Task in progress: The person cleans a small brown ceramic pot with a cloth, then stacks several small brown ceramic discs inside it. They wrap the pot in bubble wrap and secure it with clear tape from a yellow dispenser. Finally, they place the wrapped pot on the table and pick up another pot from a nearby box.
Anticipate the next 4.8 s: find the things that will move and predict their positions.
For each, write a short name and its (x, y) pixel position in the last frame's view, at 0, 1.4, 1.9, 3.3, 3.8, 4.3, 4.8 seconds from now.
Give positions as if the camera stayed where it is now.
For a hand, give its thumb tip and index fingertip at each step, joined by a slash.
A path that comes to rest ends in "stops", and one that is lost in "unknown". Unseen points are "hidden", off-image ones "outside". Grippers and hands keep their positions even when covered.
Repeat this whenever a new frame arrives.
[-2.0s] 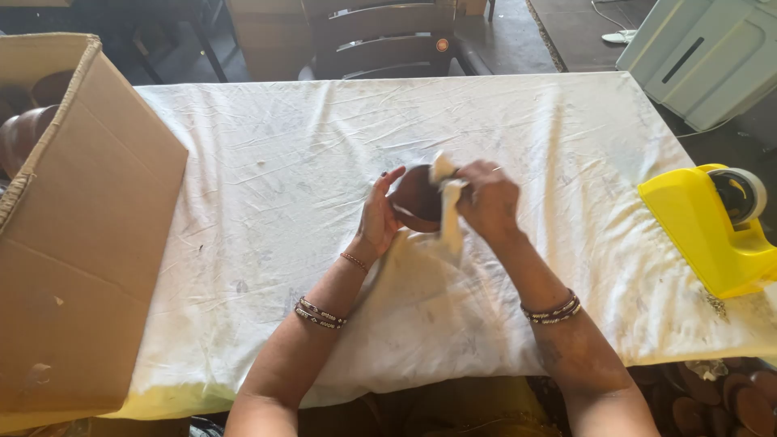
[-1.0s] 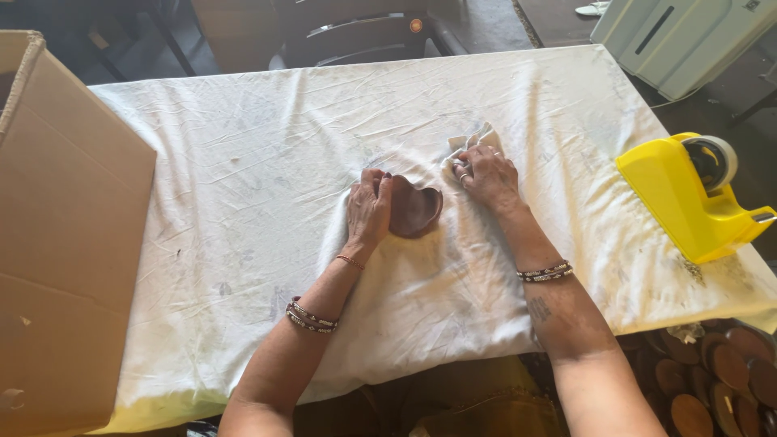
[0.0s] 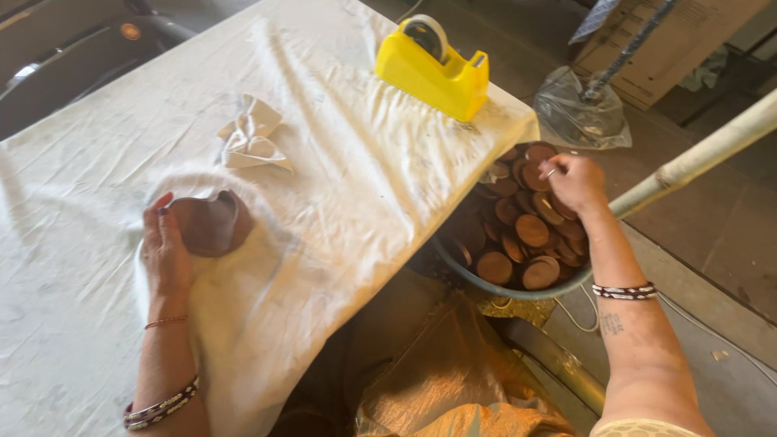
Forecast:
small brown pot: (210, 225) (235, 221) (248, 222) (245, 216) (247, 216) (249, 218) (248, 223)
small brown disc: hidden (353, 175) (242, 217) stops
small brown disc: hidden hidden hidden hidden hidden (502, 170) (275, 187)
left hand: (163, 210)/(170, 197) (255, 251)/(181, 181) (271, 253)/(199, 180) (259, 253)/(214, 188) (259, 250)/(213, 187) (264, 247)/(215, 186) (268, 247)/(215, 185)
right hand: (546, 159)/(543, 167) (356, 160)/(355, 144) (245, 189)/(244, 183) (515, 180)/(525, 168) (510, 179)/(520, 167) (502, 152)/(510, 154) (288, 165)/(288, 159)

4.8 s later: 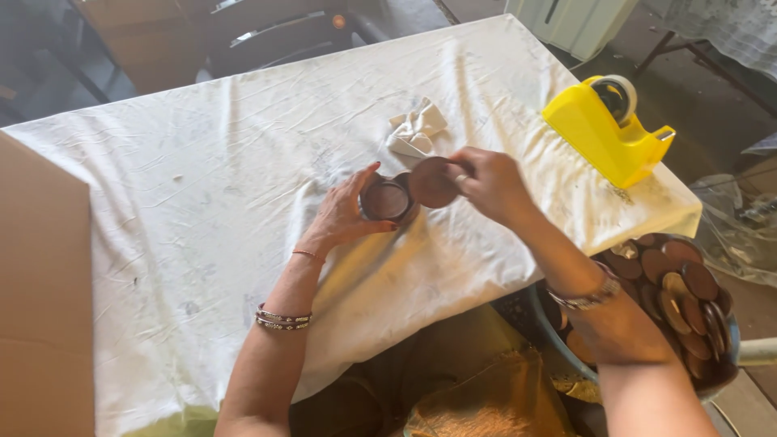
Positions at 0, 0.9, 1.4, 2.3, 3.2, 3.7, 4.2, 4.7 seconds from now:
small brown disc: (433, 182) (392, 188) (392, 188) (392, 188) (392, 188) hidden hidden hidden
small brown disc: hidden hidden hidden hidden (537, 204) (389, 195) (387, 188) (387, 188)
right hand: (448, 168)/(448, 163) (658, 249)/(652, 253) (590, 321)/(614, 321) (677, 288)/(691, 288) (562, 205)/(555, 179) (408, 180)/(401, 169) (495, 198)/(493, 189) (701, 302)/(704, 300)

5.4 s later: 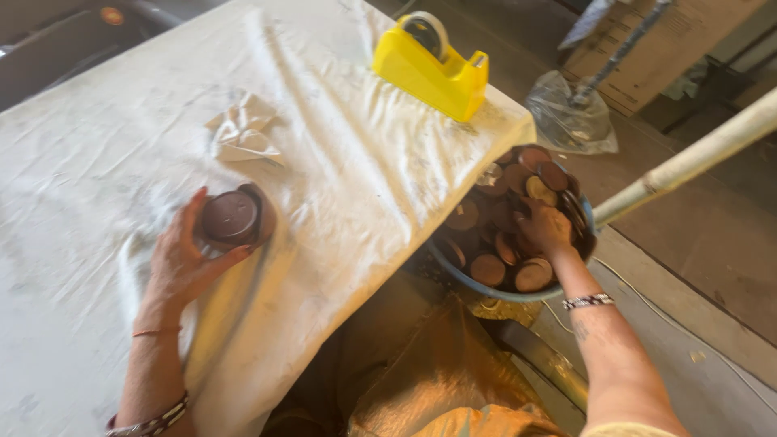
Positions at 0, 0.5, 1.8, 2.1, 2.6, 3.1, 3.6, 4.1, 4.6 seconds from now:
small brown disc: hidden (399, 148) (227, 211) (227, 211) (227, 211) (227, 211) hidden hidden hidden
small brown disc: hidden hidden hidden hidden hidden (324, 183) (233, 212) stops
right hand: (516, 214)/(523, 197) (416, 136)/(416, 126) (553, 202)/(553, 197) (515, 215)/(519, 204) (505, 227)/(515, 198) (332, 221)/(320, 168) (245, 238)/(218, 193) (275, 184)/(264, 153) (493, 140)/(489, 137)

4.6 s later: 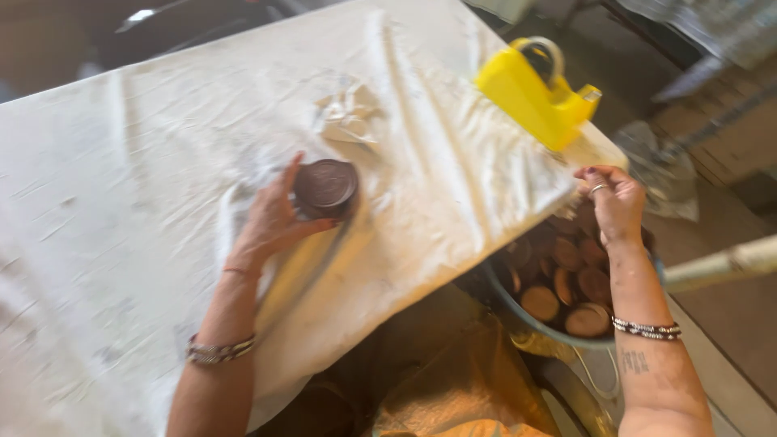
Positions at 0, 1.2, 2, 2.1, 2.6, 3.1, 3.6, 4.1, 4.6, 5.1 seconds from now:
small brown pot: (327, 193) (322, 190) (320, 192) (314, 194) (314, 194) (316, 198) (307, 203) stops
small brown disc: hidden hidden (378, 175) (339, 179) (312, 185) (303, 193) stops
left hand: (334, 228)/(299, 151) (333, 223)/(296, 148) (332, 225)/(292, 147) (332, 227)/(289, 149) (330, 230)/(288, 151) (321, 213)/(292, 157) (314, 202)/(294, 158) (133, 314)/(84, 294) unknown
right hand: (585, 173)/(580, 170) (551, 260)/(571, 229) (376, 208)/(374, 152) (343, 214)/(330, 159) (323, 195)/(311, 157) (320, 144)/(321, 124) (329, 144)/(330, 118) (329, 138)/(331, 113) stops

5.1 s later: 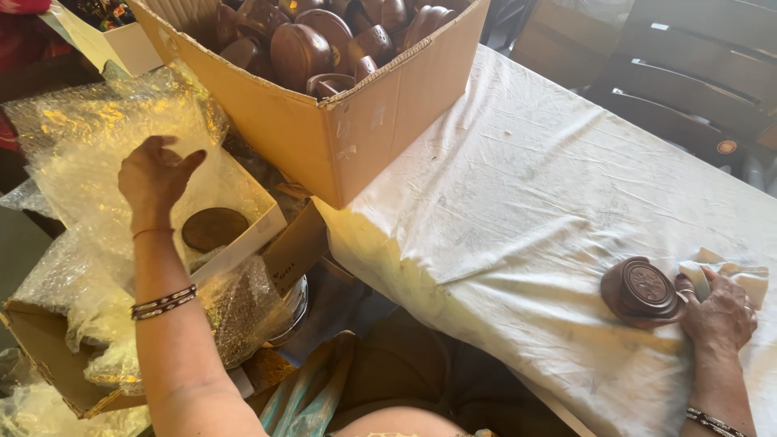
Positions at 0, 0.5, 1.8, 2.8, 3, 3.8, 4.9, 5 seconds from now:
small brown pot: (643, 293) (643, 293) (643, 293) (659, 297) (705, 288) (707, 299) (730, 313) (730, 313)
small brown disc: (648, 284) (648, 284) (648, 284) (662, 290) (713, 285) (713, 296) (736, 308) (736, 308)
clear bubble wrap sheet: (121, 136) (118, 99) (557, 192) (566, 166) (575, 185) (602, 259) (590, 244) (602, 242)
left hand: (200, 154)/(175, 145) (214, 121)/(192, 99) (587, 235)/(609, 233) (581, 216)/(587, 206) (593, 236)/(597, 228) (608, 314)/(614, 262) (594, 272)/(587, 242) (596, 274)/(592, 236)
right hand: (677, 277)/(706, 271) (676, 277)/(704, 270) (668, 283)/(695, 270) (616, 319)/(650, 257) (655, 305)/(715, 250) (655, 310)/(712, 262) (627, 275)/(634, 257) (676, 271)/(671, 271)

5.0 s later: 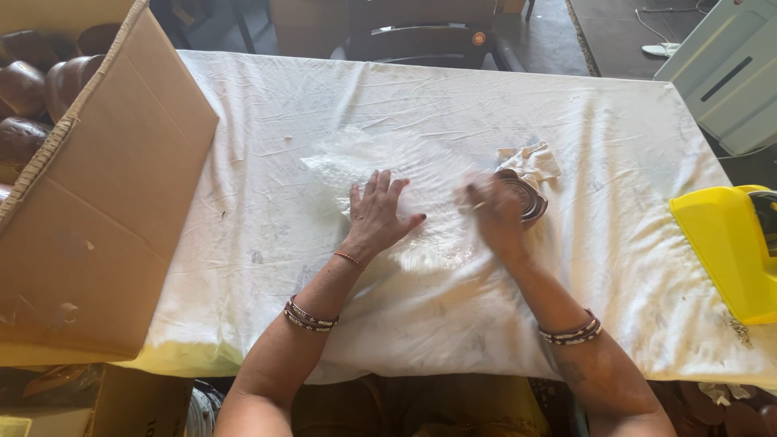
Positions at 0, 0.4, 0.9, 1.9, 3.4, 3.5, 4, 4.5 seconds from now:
clear bubble wrap sheet: (401, 200) (422, 193) (372, 200) (374, 196) (421, 183) (418, 187) (397, 196) (408, 204)
left hand: (425, 218)/(406, 186) (431, 219)/(401, 175) (427, 208)/(421, 181) (419, 193)/(415, 184) (364, 149)/(351, 164) (381, 160)/(375, 161) (349, 154)/(421, 147) (412, 204)/(428, 188)
right hand: (470, 186)/(469, 186) (520, 166)/(506, 192) (427, 230)/(440, 175) (448, 203)/(452, 211) (505, 168)/(502, 172) (503, 170)/(502, 178) (391, 287)/(373, 252) (397, 286)/(391, 248)

